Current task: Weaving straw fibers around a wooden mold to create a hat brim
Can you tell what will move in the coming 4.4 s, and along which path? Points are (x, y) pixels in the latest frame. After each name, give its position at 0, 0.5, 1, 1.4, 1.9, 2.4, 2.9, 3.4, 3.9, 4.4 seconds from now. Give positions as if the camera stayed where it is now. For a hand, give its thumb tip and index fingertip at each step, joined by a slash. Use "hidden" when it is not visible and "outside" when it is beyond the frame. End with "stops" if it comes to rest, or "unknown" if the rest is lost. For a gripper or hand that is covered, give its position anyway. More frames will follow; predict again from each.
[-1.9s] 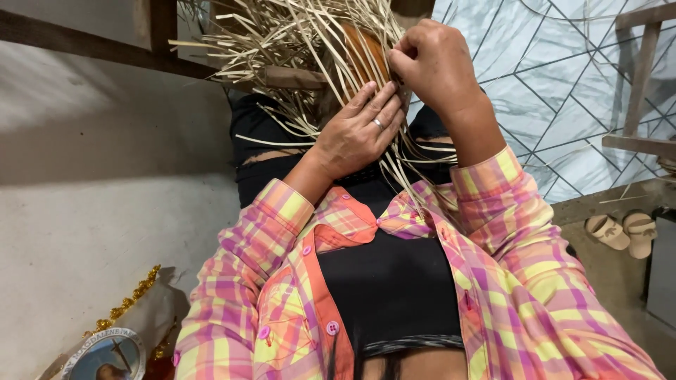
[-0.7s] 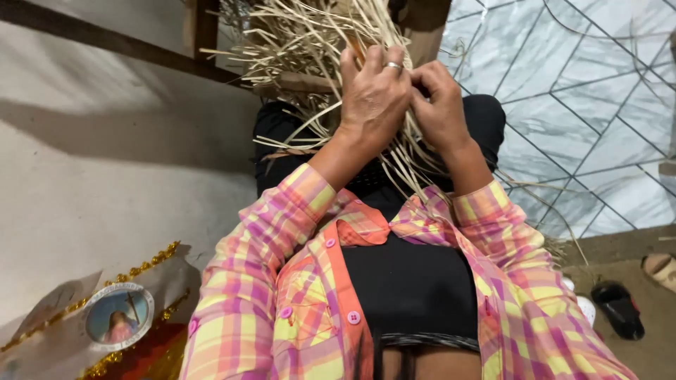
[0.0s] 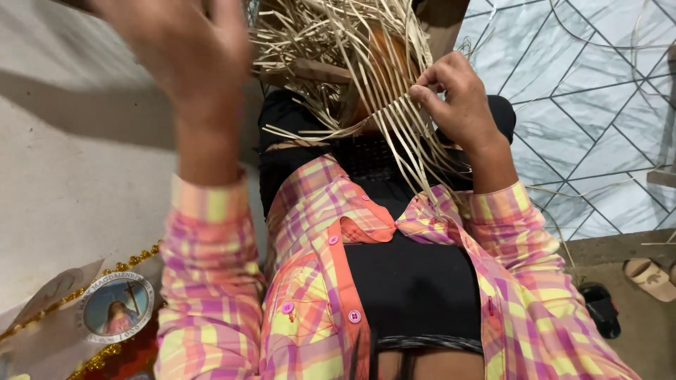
partly woven straw piece: (393, 93) (416, 98) (431, 104) (433, 102) (429, 96) (428, 100) (433, 98) (424, 99) (426, 101) (432, 100)
left hand: (274, 31)/(271, 6) (395, 110)/(364, 111) (407, 116)/(378, 119) (401, 122)/(391, 121) (391, 117)/(388, 114) (397, 117)/(388, 121) (403, 118)/(387, 127) (399, 120)/(384, 125) (405, 116)/(392, 115) (414, 119)/(393, 118)
right hand: (414, 90)/(423, 90) (355, 182)/(353, 179) (331, 214)/(334, 200) (467, 89)/(464, 80) (459, 90)/(449, 111) (457, 89)/(453, 107) (428, 112)/(429, 122) (433, 93)/(431, 81) (413, 108)/(395, 101) (420, 62)/(428, 67)

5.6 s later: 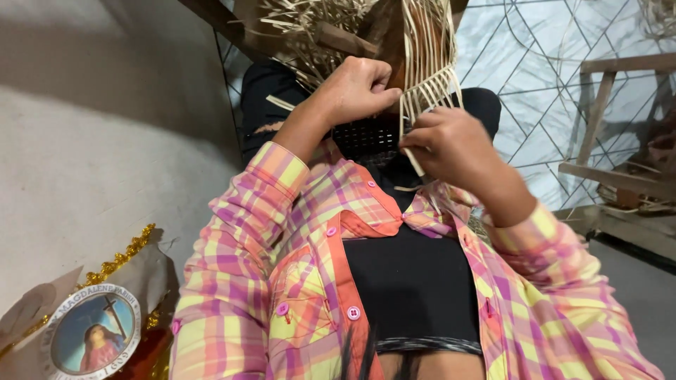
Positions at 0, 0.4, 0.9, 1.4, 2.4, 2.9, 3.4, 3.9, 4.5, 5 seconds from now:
left hand: (391, 95)/(370, 97) (394, 89)/(375, 85) (385, 90)/(387, 38) (392, 96)/(405, 38) (389, 99)/(404, 36) (393, 97)/(406, 34) (388, 98)/(398, 16) (387, 105)/(399, 4) (392, 91)/(410, 8) (386, 97)/(421, 23)
right hand: (415, 149)/(407, 145) (409, 116)/(416, 116) (415, 80)/(407, 83) (423, 90)/(416, 67) (407, 119)/(411, 115) (436, 74)/(433, 52) (408, 90)/(414, 81) (415, 138)/(409, 135) (412, 107)/(409, 107) (423, 80)/(423, 58)

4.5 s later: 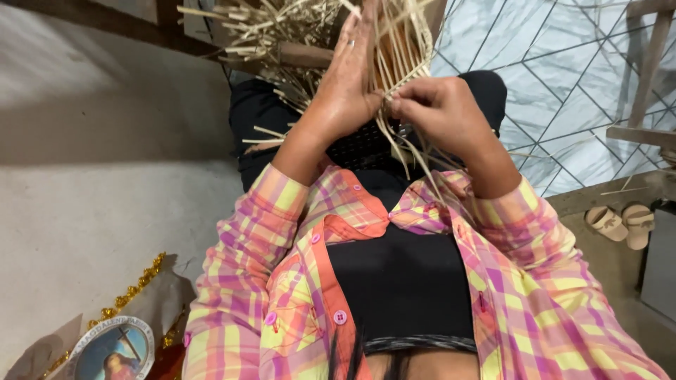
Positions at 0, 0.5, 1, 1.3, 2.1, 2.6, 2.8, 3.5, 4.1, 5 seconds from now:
left hand: (380, 90)/(376, 7) (376, 97)/(390, 19) (377, 97)/(386, 7) (383, 91)/(385, 8) (381, 85)/(388, 8) (386, 93)/(378, 7) (400, 91)/(361, 5) (401, 87)/(361, 1) (399, 83)/(377, 7) (383, 88)/outside
right hand: (397, 105)/(394, 105) (400, 77)/(396, 56) (393, 60)/(405, 56) (414, 132)/(403, 127) (406, 64)/(400, 48) (381, 74)/(386, 63) (407, 76)/(408, 66) (404, 108)/(405, 106) (411, 53)/(415, 47) (422, 100)/(422, 87)

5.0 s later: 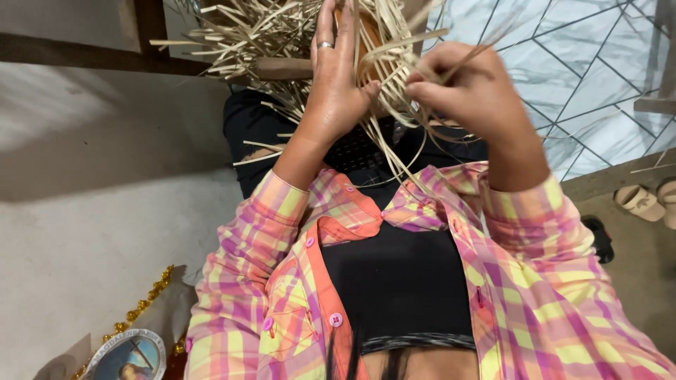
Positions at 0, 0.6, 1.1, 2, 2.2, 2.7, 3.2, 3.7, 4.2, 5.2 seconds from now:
left hand: (374, 87)/(350, 2) (381, 91)/(360, 7) (377, 87)/(381, 13) (375, 87)/(357, 1) (379, 85)/(358, 1) (380, 87)/(358, 4) (381, 85)/(383, 8) (377, 85)/(362, 7) (380, 82)/(360, 2) (381, 88)/(377, 5)
right hand: (408, 100)/(407, 87) (397, 94)/(398, 97) (391, 75)/(398, 60) (416, 98)/(412, 88) (399, 106)/(407, 98) (393, 86)/(396, 82) (391, 70)/(383, 46) (410, 108)/(406, 95) (398, 101)/(403, 92) (384, 62)/(386, 44)

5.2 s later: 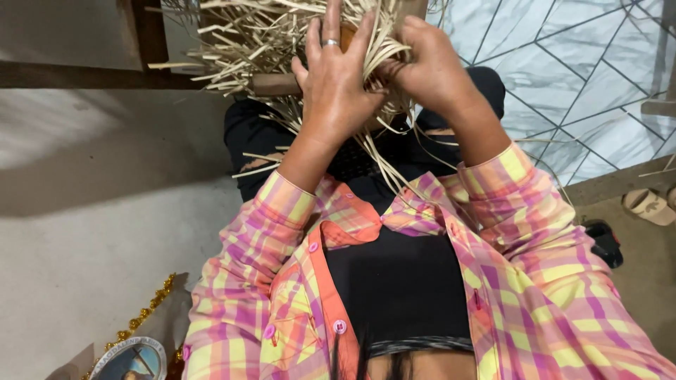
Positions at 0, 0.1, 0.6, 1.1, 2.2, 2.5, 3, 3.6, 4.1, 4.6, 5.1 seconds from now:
left hand: (380, 92)/(373, 10) (379, 94)/(367, 12) (379, 84)/(359, 16) (379, 80)/(359, 14) (376, 86)/(373, 16) (380, 91)/(361, 20) (376, 79)/(355, 14) (364, 76)/(358, 39) (357, 79)/(363, 38) (376, 81)/(365, 38) (359, 82)/(364, 43)
right hand: (382, 66)/(383, 48) (387, 59)/(388, 43) (411, 83)/(412, 74) (396, 92)/(409, 85) (384, 73)/(381, 44) (399, 59)/(397, 46) (410, 79)/(412, 72) (391, 66)/(381, 44) (397, 64)/(392, 54) (389, 69)/(382, 49) (409, 99)/(404, 79)

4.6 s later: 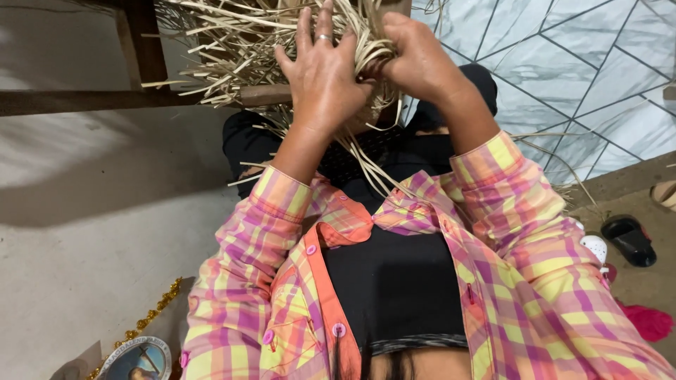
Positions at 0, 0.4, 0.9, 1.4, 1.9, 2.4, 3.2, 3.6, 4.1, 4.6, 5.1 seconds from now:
partly woven straw piece: (374, 63) (379, 67) (373, 64) (360, 91) (364, 78) (376, 78) (384, 65) (380, 59) (380, 58) (380, 59) (391, 51)
left hand: (365, 83)/(352, 42) (349, 85)/(351, 47) (362, 80)/(366, 42) (244, 11)/outside (325, 143)/(324, 136) (297, 139)/(293, 136) (413, 115)/(401, 70) (404, 120)/(399, 79) (392, 112)/(400, 83) (394, 118)/(401, 86) (390, 58)/(390, 65)
right hand: (375, 70)/(367, 51) (398, 99)/(392, 79) (368, 100)/(366, 84) (390, 101)/(389, 82) (334, 135)/(328, 127) (337, 137)/(341, 129) (415, 61)/(408, 57) (406, 47)/(396, 39) (392, 52)/(401, 53) (387, 60)/(393, 65) (341, 195)/(324, 180)

